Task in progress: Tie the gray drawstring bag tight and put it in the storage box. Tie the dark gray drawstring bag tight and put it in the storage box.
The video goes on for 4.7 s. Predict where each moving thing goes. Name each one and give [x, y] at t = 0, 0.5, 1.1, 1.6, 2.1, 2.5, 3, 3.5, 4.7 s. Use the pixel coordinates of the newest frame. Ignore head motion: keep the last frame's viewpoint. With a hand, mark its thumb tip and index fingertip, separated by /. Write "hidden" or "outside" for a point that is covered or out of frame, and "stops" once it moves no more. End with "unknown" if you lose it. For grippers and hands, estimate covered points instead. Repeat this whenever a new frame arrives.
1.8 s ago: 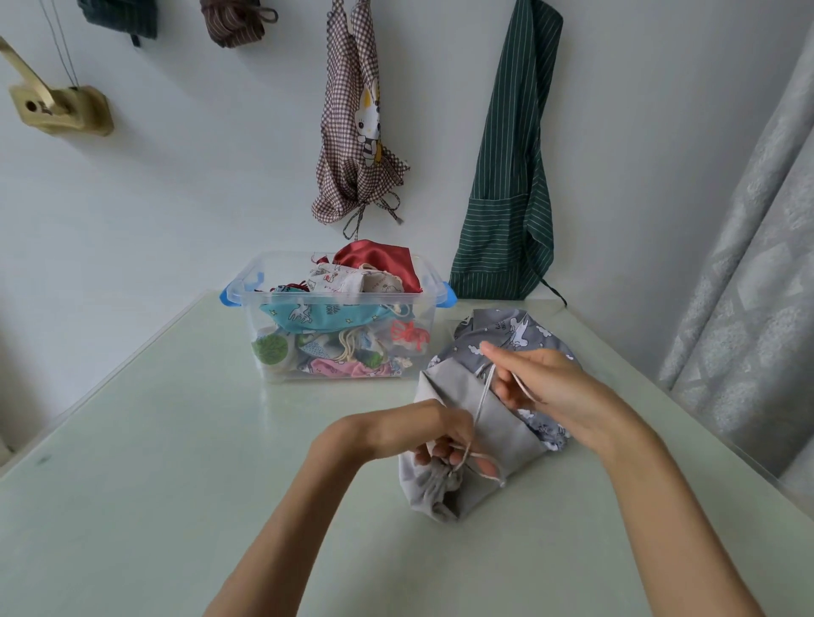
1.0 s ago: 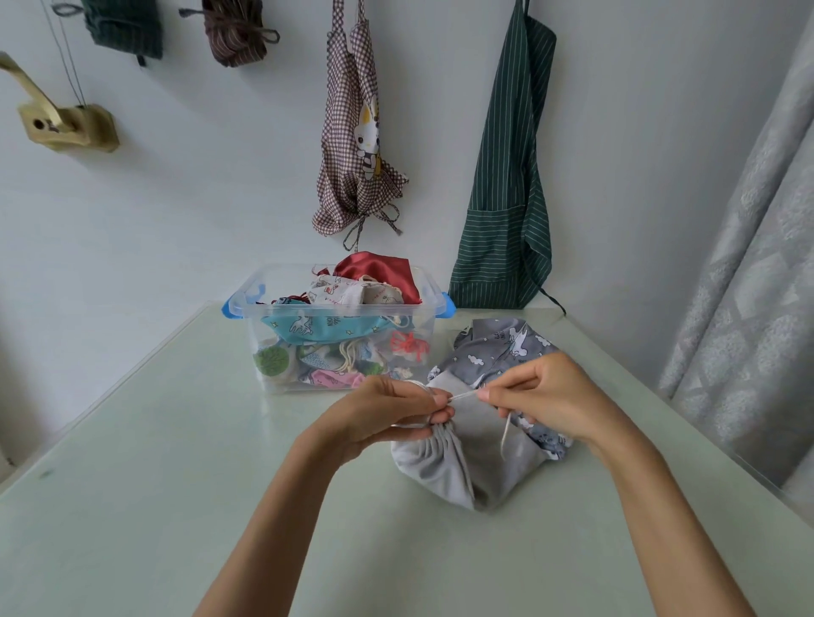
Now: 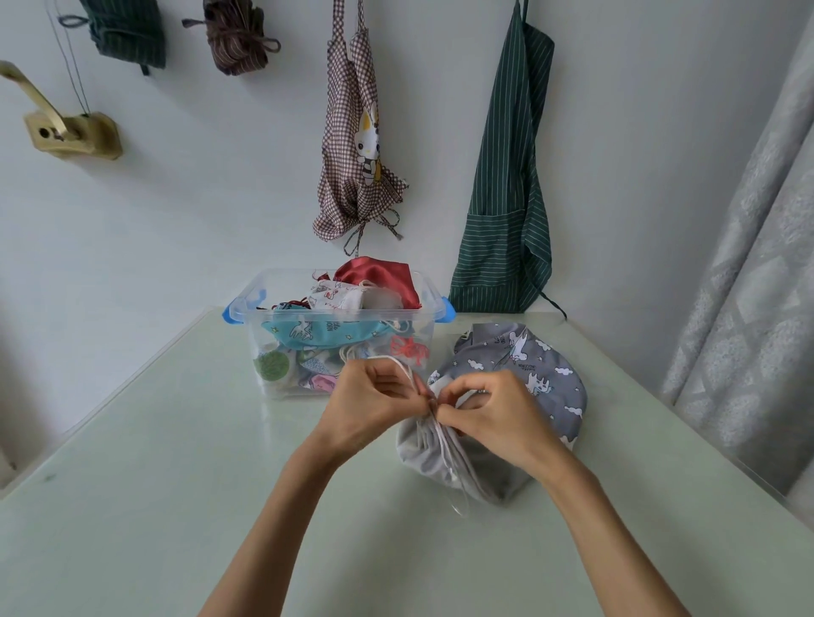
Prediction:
light gray drawstring bag: [464, 455] [462, 451] [459, 439] [463, 441] [460, 448] [458, 451] [446, 337] [314, 285] [324, 290]
left hand: [421, 408]/[415, 399] [438, 379]/[426, 381] [408, 376]/[407, 387] [413, 375]/[411, 391] [406, 406]/[390, 427] [443, 444]/[406, 391] [411, 319]/[400, 306] [308, 291]/[290, 270] [461, 406]/[430, 409]
right hand: [434, 414]/[433, 413] [440, 383]/[435, 384] [473, 388]/[474, 394] [471, 375]/[489, 400] [441, 424]/[474, 415] [453, 449]/[493, 417] [446, 335]/[442, 295] [333, 297]/[321, 275] [517, 441]/[508, 425]

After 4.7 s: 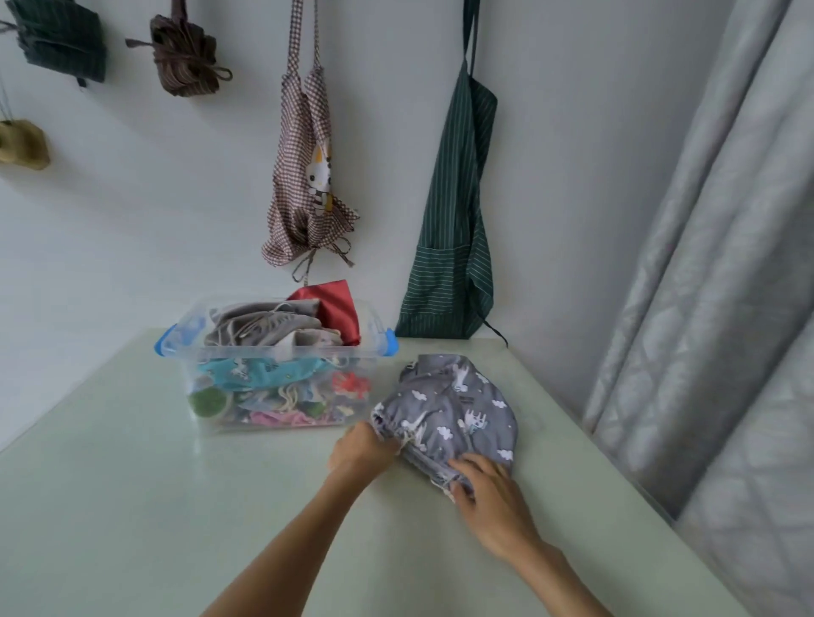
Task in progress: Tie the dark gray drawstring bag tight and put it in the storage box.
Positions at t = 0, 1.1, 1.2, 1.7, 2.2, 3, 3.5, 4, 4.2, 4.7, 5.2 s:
dark gray patterned drawstring bag: [448, 420] [443, 470] [441, 457] [449, 462] [464, 457] [465, 459] [459, 471] [461, 474] [464, 454] [428, 441] [429, 441]
left hand: [401, 441]/[373, 442] [386, 496]/[359, 483] [385, 495]/[361, 480] [386, 464]/[392, 483] [294, 492]/[298, 501] [436, 498]/[422, 513] [396, 520]/[382, 511] [409, 492]/[420, 512] [394, 427]/[410, 429] [345, 411]/[352, 416] [360, 382]/[379, 382]
right hand: [450, 477]/[445, 459] [435, 550]/[457, 543] [422, 542]/[456, 519] [436, 541]/[454, 552] [644, 554]/[640, 557] [486, 525]/[493, 552] [478, 568]/[498, 599] [462, 551]/[471, 573] [476, 492]/[473, 507] [425, 456]/[429, 466] [402, 480]/[403, 498]

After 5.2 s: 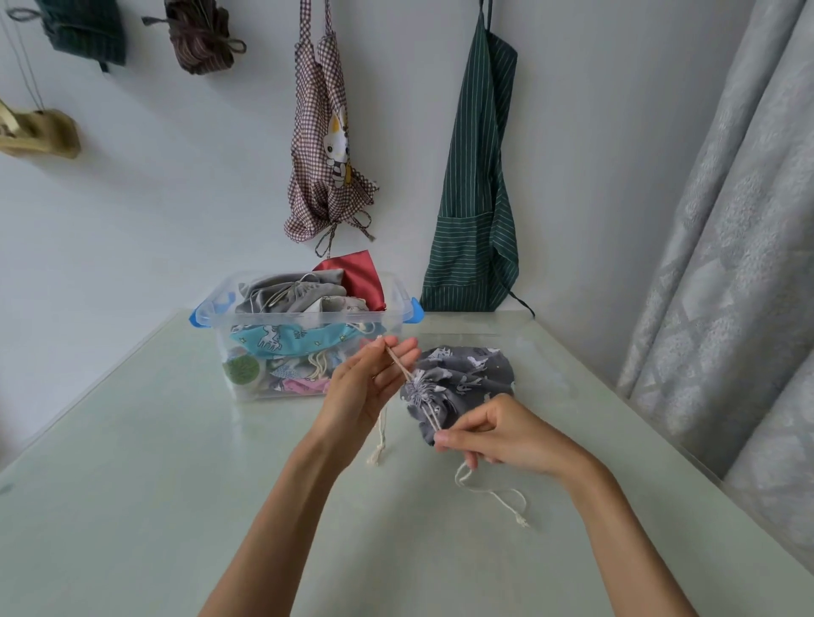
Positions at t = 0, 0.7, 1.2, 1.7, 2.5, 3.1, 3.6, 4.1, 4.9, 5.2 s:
dark gray patterned drawstring bag: [458, 388] [475, 412] [460, 407] [460, 399] [456, 391] [459, 391] [459, 394] [447, 396] [458, 400] [448, 401]
left hand: [386, 340]/[405, 339] [474, 430]/[479, 448] [444, 401]/[463, 420] [428, 386]/[432, 407] [431, 404]/[435, 389] [420, 401]/[420, 393] [425, 383]/[426, 376] [403, 364]/[422, 372] [410, 365]/[420, 386] [416, 364]/[412, 395]
right hand: [432, 432]/[433, 450] [403, 319]/[418, 354] [433, 392]/[455, 424] [505, 345]/[516, 372] [442, 421]/[441, 419] [430, 413]/[434, 411] [426, 391]/[416, 390] [451, 369]/[454, 367] [460, 355]/[444, 344] [427, 400]/[427, 400]

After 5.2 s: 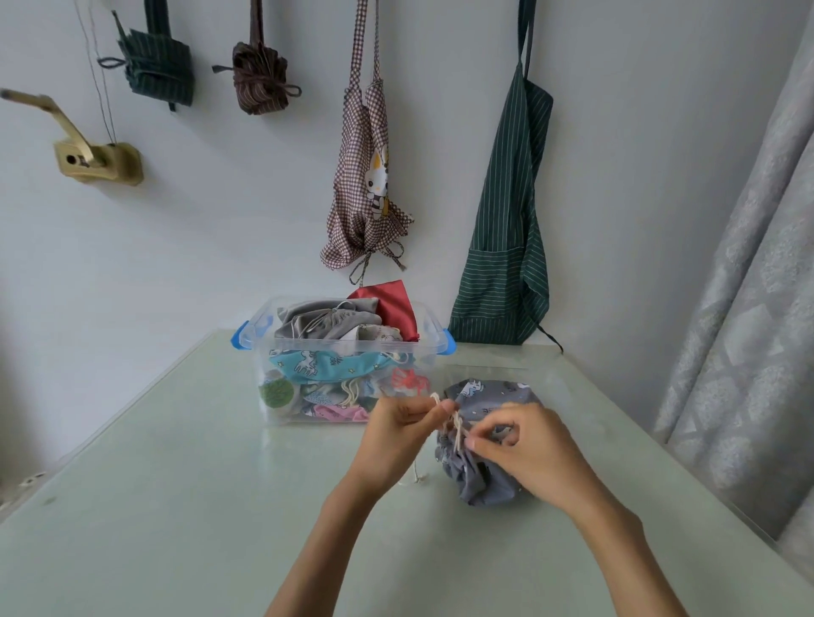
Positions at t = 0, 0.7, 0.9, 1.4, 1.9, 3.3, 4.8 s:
dark gray patterned drawstring bag: [487, 438] [494, 426] [491, 431] [500, 446] [506, 458] [500, 436] [493, 435]
left hand: [456, 398]/[449, 429] [413, 372]/[437, 374] [408, 374]/[426, 378] [475, 419]/[491, 436] [497, 455]/[514, 475] [469, 416]/[478, 431] [464, 433]/[461, 422]
right hand: [464, 436]/[466, 436] [502, 415]/[496, 422] [496, 427]/[490, 441] [517, 433]/[533, 472] [428, 385]/[424, 388] [482, 442]/[483, 427] [465, 432]/[461, 426]

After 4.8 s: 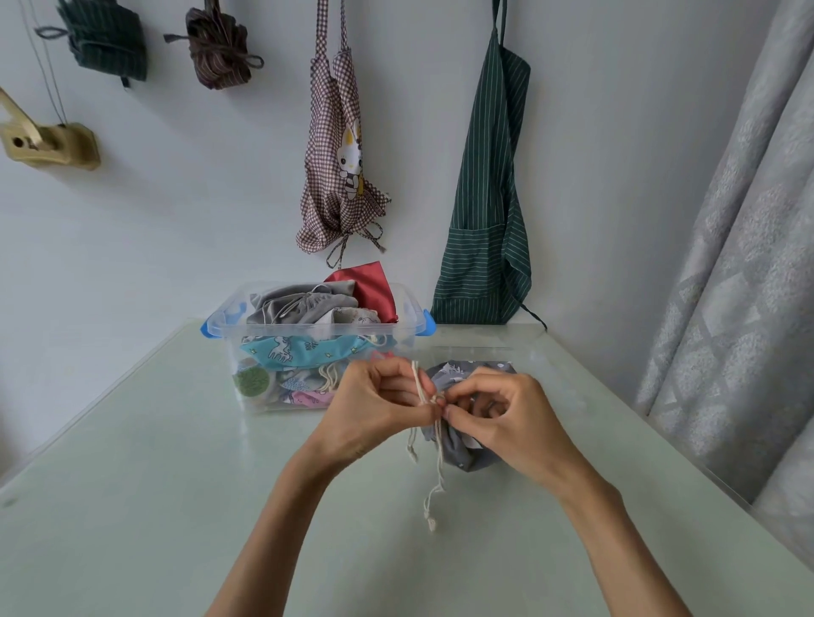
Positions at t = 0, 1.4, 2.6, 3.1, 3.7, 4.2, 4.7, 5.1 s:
left hand: [439, 413]/[435, 402] [423, 382]/[428, 394] [409, 387]/[416, 395] [385, 370]/[405, 377] [457, 403]/[463, 436] [465, 408]/[461, 448] [448, 414]/[451, 407] [440, 425]/[445, 419]
right hand: [440, 412]/[436, 406] [493, 378]/[487, 388] [486, 400]/[494, 422] [479, 387]/[480, 393] [462, 404]/[466, 407] [485, 421]/[444, 408] [458, 441]/[458, 435] [443, 421]/[430, 404]

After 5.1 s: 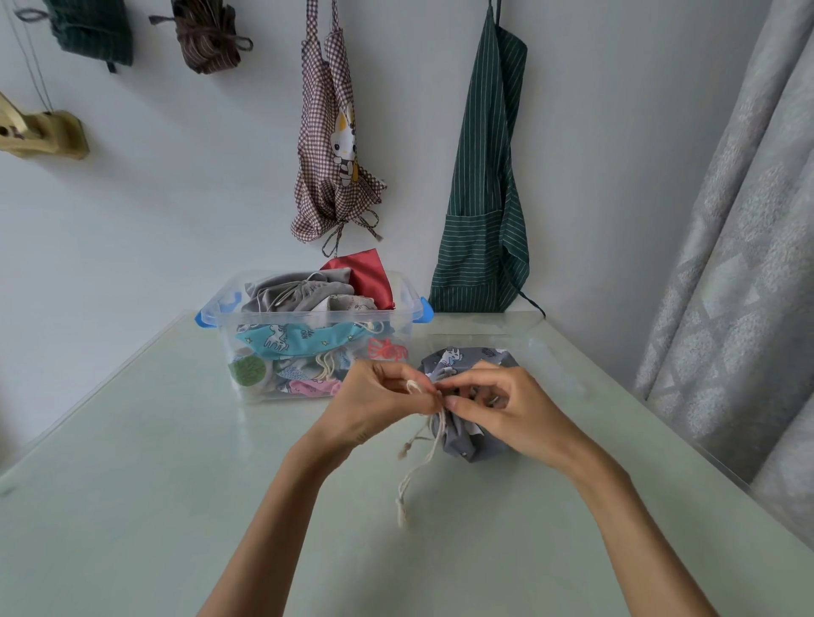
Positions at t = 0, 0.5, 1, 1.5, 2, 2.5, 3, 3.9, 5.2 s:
dark gray patterned drawstring bag: [471, 401] [473, 401] [472, 402] [470, 399] [474, 401] [481, 404] [485, 409] [453, 253] [341, 294]
left hand: [437, 410]/[443, 403] [432, 393]/[440, 375] [443, 385]/[431, 379] [434, 384]/[425, 398] [448, 383]/[450, 382] [457, 392]/[457, 397] [434, 418]/[433, 421] [362, 229]/[382, 226] [332, 271]/[325, 260]
right hand: [441, 406]/[427, 389] [437, 408]/[445, 404] [446, 388]/[439, 379] [483, 368]/[479, 377] [485, 340]/[509, 392] [521, 338]/[548, 401] [478, 463]/[500, 413] [490, 226]/[478, 222] [368, 315]/[350, 306]

